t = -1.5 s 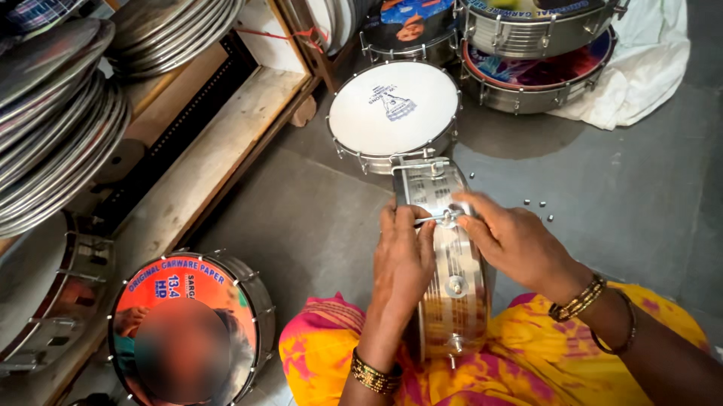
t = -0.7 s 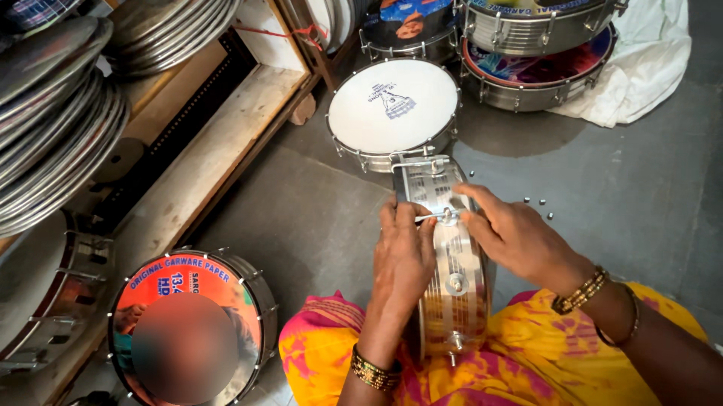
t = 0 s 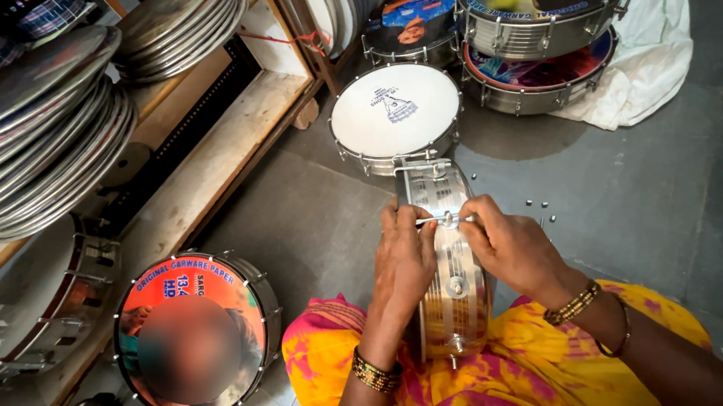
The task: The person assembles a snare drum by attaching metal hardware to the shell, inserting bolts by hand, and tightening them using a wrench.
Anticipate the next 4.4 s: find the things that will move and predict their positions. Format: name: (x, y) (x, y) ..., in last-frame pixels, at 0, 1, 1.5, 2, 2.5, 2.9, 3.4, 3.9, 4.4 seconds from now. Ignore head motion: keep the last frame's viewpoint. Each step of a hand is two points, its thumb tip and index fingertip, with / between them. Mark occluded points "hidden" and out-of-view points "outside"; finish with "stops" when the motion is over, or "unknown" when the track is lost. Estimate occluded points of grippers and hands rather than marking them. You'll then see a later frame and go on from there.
metal hook bolt: (437, 220) (439, 220) (446, 230) (437, 228) (438, 226) (437, 223) (451, 207) (455, 207) hidden
left hand: (432, 222)/(420, 214) (432, 224)/(425, 220) (434, 228)/(420, 230) (431, 242)/(418, 227) (430, 241)/(419, 222) (421, 234)/(415, 224) (443, 210)/(437, 206) (457, 224)/(446, 215) (462, 224)/(448, 210)
right hand: (461, 227)/(465, 207) (465, 226)/(465, 210) (466, 238)/(458, 217) (455, 234)/(452, 214) (454, 233)/(449, 216) (455, 230)/(450, 216) (453, 227)/(454, 219) (464, 212)/(459, 209) (455, 200)/(470, 207)

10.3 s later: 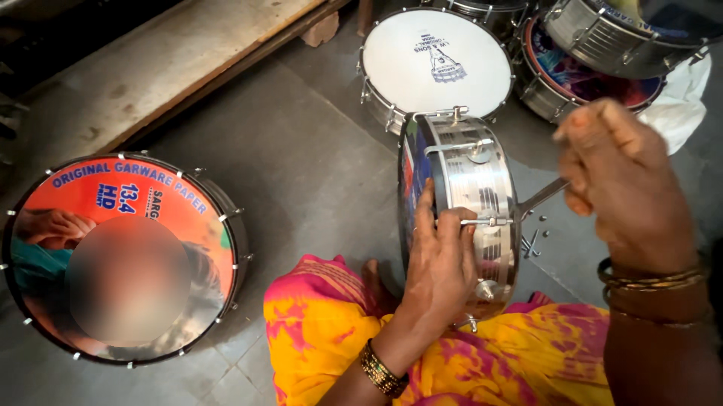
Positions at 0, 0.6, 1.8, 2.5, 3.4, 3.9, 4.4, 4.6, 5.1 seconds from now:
chrome snare drum shell: (465, 214) (478, 212) (485, 211) (483, 205) (490, 212) (487, 208) (489, 213) (488, 214) (486, 207)
steel wrench: (550, 191) (535, 185) (575, 180) (520, 167) (535, 166) (527, 180) (538, 177) (543, 176) (557, 182)
metal hook bolt: (483, 222) (494, 216) (487, 202) (490, 206) (497, 205) (494, 205) stops
left hand: (470, 228)/(464, 211) (492, 221)/(476, 208) (484, 205)/(468, 193) (490, 209)/(472, 194) (495, 208)/(478, 194) (493, 206)/(478, 192) stops
right hand: (575, 115)/(562, 143) (545, 105)/(537, 143) (612, 154)/(607, 140) (513, 119)/(508, 128) (541, 117)/(532, 123) (523, 144)/(518, 144) (565, 231)/(567, 226) (571, 136)/(559, 132) (526, 196)/(531, 186)

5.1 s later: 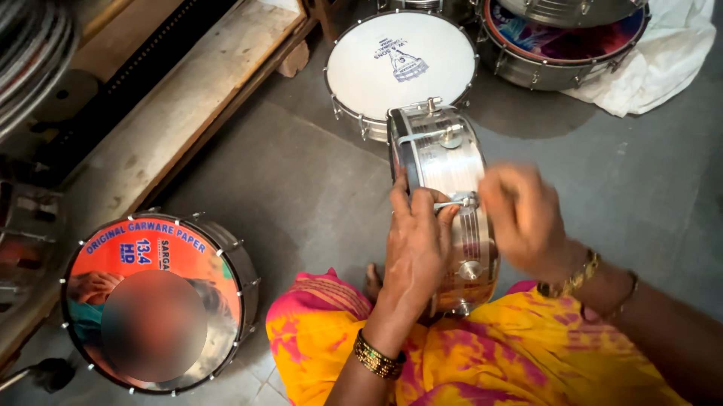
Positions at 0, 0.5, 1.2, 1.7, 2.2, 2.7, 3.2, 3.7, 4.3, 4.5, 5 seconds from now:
steel wrench: (506, 174) (520, 179) (509, 175) (501, 173) (511, 182) (522, 191) (476, 171) (477, 168) (479, 164) (492, 168) (531, 182)
right hand: (482, 192)/(483, 183) (546, 166)/(542, 153) (490, 207)/(487, 199) (529, 141)/(523, 130) (485, 176)/(482, 166) (551, 182)/(553, 169) (461, 125)/(457, 130) (516, 255)/(514, 256) (464, 118)/(457, 122) (477, 177)/(475, 164) (575, 156)/(565, 132)

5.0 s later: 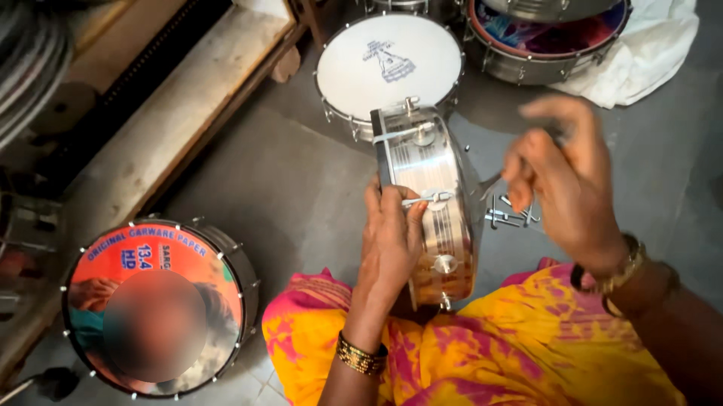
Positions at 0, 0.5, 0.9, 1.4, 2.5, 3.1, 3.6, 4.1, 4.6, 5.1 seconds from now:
chrome snare drum shell: (429, 205) (431, 205) (431, 206) (436, 211) (443, 210) (436, 205) (435, 202) (437, 207) (442, 204) (446, 205)
steel wrench: (499, 177) (451, 165) (453, 181) (563, 199) (483, 221) (487, 229) (484, 223) hidden hidden hidden
metal hook bolt: (423, 200) (427, 201) (428, 202) (423, 201) (426, 198) (430, 194) (431, 195) (433, 197) (441, 195) (484, 181)
left hand: (422, 204)/(409, 194) (429, 204)/(413, 193) (430, 204)/(415, 195) (429, 204)/(402, 185) (432, 202)/(406, 186) (434, 201)/(411, 191) (436, 201)/(414, 188) (439, 199)/(418, 188) (438, 200)/(397, 168) (443, 205)/(421, 188)
right hand: (537, 150)/(529, 128) (437, 120)/(430, 123) (440, 150)/(438, 141) (603, 171)/(580, 176) (459, 213)/(460, 195) (471, 227)/(463, 180) (470, 220)/(464, 172) (463, 212)/(457, 177) (469, 200)/(470, 182) (513, 178)/(509, 164)

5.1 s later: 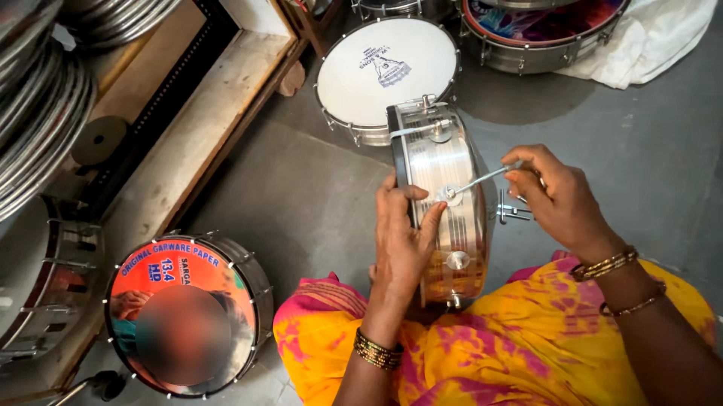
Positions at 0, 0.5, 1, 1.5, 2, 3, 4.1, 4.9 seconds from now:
chrome snare drum shell: (444, 205) (451, 207) (443, 209) (456, 216) (457, 235) (430, 238) (420, 236) (415, 234)
steel wrench: hidden hidden hidden hidden (547, 186) (454, 176) (448, 173) (447, 158)
metal hook bolt: (483, 178) (458, 178) hidden hidden hidden hidden hidden hidden
metal hook bolt: (418, 129) (418, 129) (418, 129) (418, 129) (442, 186) (422, 213) (415, 212) (396, 202)
left hand: (441, 205)/(418, 190) (449, 208)/(441, 193) (432, 207)/(403, 177) (428, 151)/(407, 119) (437, 197)/(428, 180) (424, 217)/(408, 206) (418, 213)/(398, 204) (401, 207)/(382, 200)
right hand: (513, 173)/(508, 159) (445, 152)/(428, 138) (520, 180)/(518, 172) (520, 196)/(526, 195) (571, 112)/(556, 121) (451, 81)/(444, 98) (424, 132)/(438, 151) (446, 100)/(446, 91)

